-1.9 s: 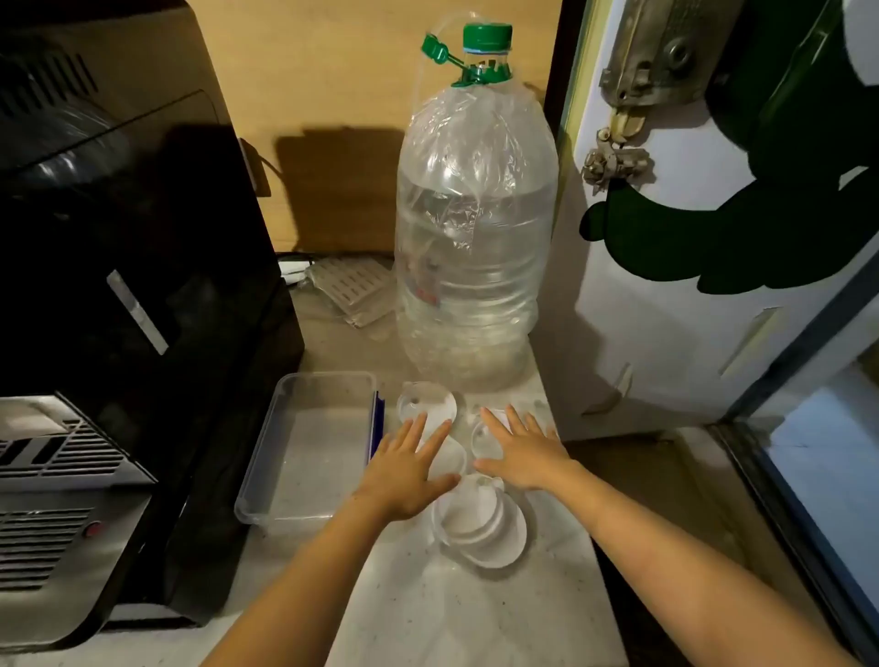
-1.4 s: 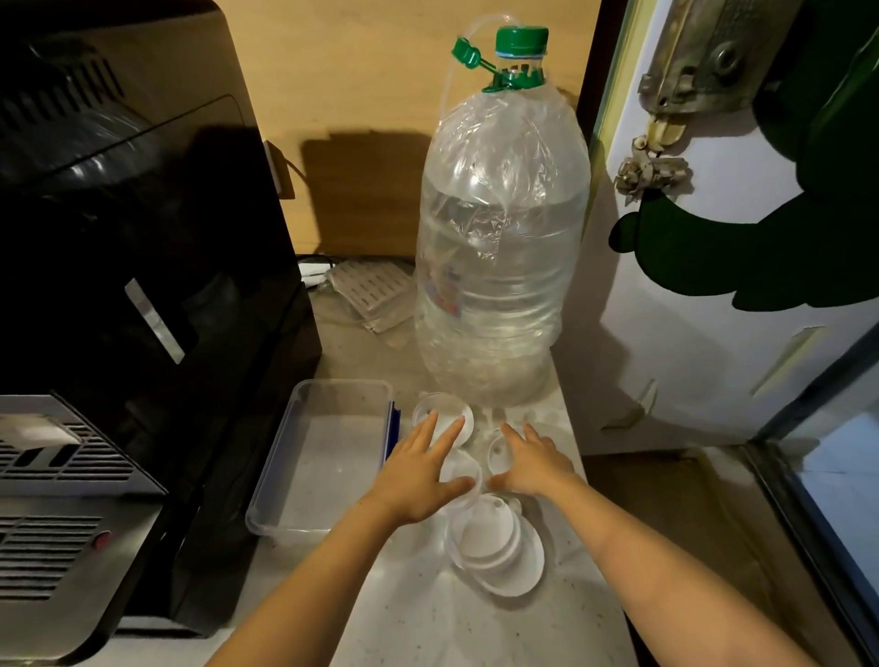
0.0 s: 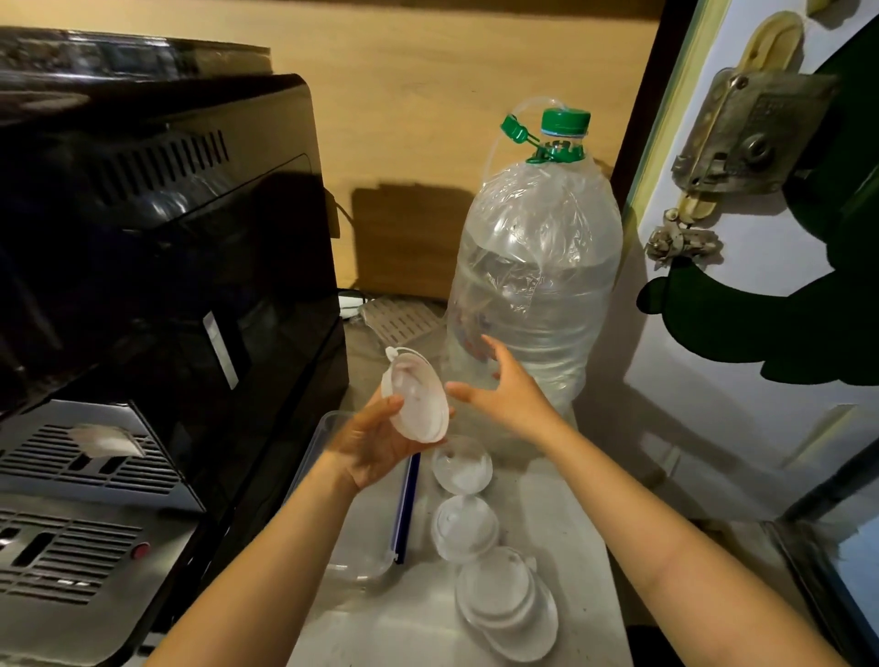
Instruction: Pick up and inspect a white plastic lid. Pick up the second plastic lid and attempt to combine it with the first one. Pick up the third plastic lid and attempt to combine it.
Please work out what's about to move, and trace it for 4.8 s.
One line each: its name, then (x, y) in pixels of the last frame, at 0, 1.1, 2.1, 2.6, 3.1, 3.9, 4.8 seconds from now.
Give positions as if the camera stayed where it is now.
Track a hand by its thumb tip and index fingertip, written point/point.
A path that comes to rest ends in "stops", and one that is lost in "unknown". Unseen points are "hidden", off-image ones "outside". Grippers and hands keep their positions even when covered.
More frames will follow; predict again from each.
white plastic lid: (416, 396) (368, 417) (440, 392) (437, 388) (417, 409) (387, 446) (394, 434)
white plastic lid: (463, 466) (453, 457) (468, 393) (464, 391) (438, 411) (402, 449) (407, 436)
white plastic lid: (466, 528) (466, 528) (466, 528) (466, 528) (466, 528) (459, 536) (485, 435)
left hand: (415, 405)/(434, 372) (364, 428)/(388, 391) (452, 403)/(470, 375) (455, 399)/(476, 372) (438, 423)/(454, 389) (397, 464)/(417, 420) (419, 451)/(416, 405)
right hand: (439, 384)/(479, 328) (430, 480)/(462, 427) (437, 423)/(475, 330) (431, 428)/(462, 329) (415, 445)/(437, 356) (477, 524)/(493, 527) (482, 412)/(496, 400)

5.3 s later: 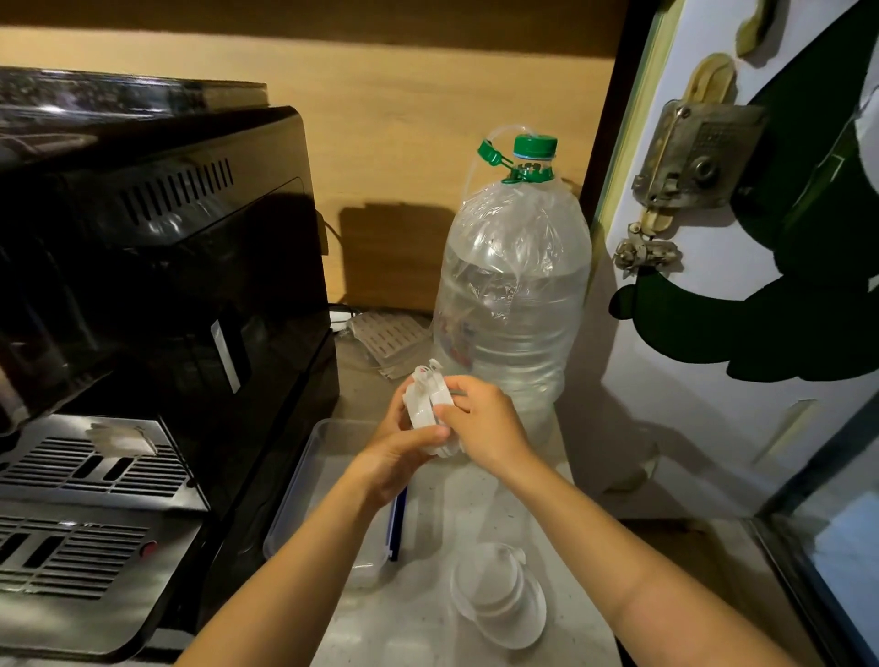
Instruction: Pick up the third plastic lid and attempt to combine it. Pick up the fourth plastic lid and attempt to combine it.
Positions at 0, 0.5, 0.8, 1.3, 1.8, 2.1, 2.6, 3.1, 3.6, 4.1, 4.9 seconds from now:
white plastic lid: (418, 406) (415, 411) (419, 421) (417, 428) (413, 446) (406, 462) (411, 502) (407, 513) (404, 487) (420, 447) (420, 446)
white plastic lid: (439, 406) (431, 414) (436, 424) (435, 433) (431, 450) (426, 466) (432, 507) (428, 519) (425, 491) hidden hidden
white plastic lid: (488, 578) (488, 578) (488, 578) (488, 578) (488, 578) (488, 578) (490, 581) (489, 582) (503, 505) (447, 448) (438, 449)
left hand: (460, 442)/(441, 375) (452, 440)/(441, 381) (459, 456)/(443, 390) (452, 462)/(448, 402) (447, 478)/(447, 420) (426, 486)/(433, 433) (436, 540)/(442, 476) (434, 552)/(439, 483) (436, 527)/(434, 457) (454, 468)/(451, 420) (454, 476)/(444, 415)
right hand: (444, 400)/(430, 382) (426, 415)/(411, 411) (431, 422)/(423, 424) (430, 433)/(412, 424) (425, 445)/(406, 443) (470, 473)/(471, 435) (508, 563)/(528, 570) (498, 583)/(508, 576) (505, 492)/(500, 480) (456, 446)/(438, 421) (441, 449)/(415, 441)

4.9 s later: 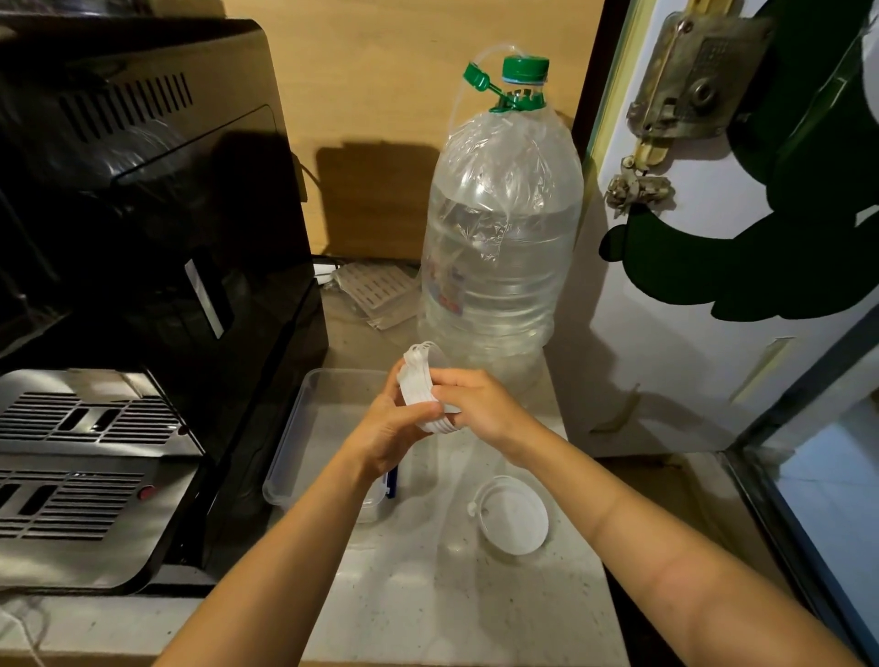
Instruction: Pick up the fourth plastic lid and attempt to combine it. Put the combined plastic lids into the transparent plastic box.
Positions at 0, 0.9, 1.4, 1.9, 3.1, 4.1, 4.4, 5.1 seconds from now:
white plastic lid: (413, 386) (419, 431) (414, 437) (403, 405) (391, 366) (345, 373) (339, 405) (354, 441)
white plastic lid: (431, 389) (441, 435) (437, 442) (429, 404) hidden hidden hidden hidden
white plastic lid: (511, 516) (509, 515) (501, 499) (508, 393) (423, 365) hidden hidden hidden
left hand: (448, 413)/(436, 358) (447, 454)/(437, 405) (438, 461)/(435, 415) (424, 423)/(426, 376) (416, 388)/(421, 341) (354, 405)/(322, 324) (354, 434)/(325, 364) (362, 457)/(343, 403)
right hand: (434, 388)/(407, 382) (492, 548)/(493, 457) (487, 538)/(497, 450) (476, 422)/(500, 341) (396, 403)/(414, 315) (323, 350)/(343, 369) (344, 394)/(349, 396) (364, 422)/(368, 421)

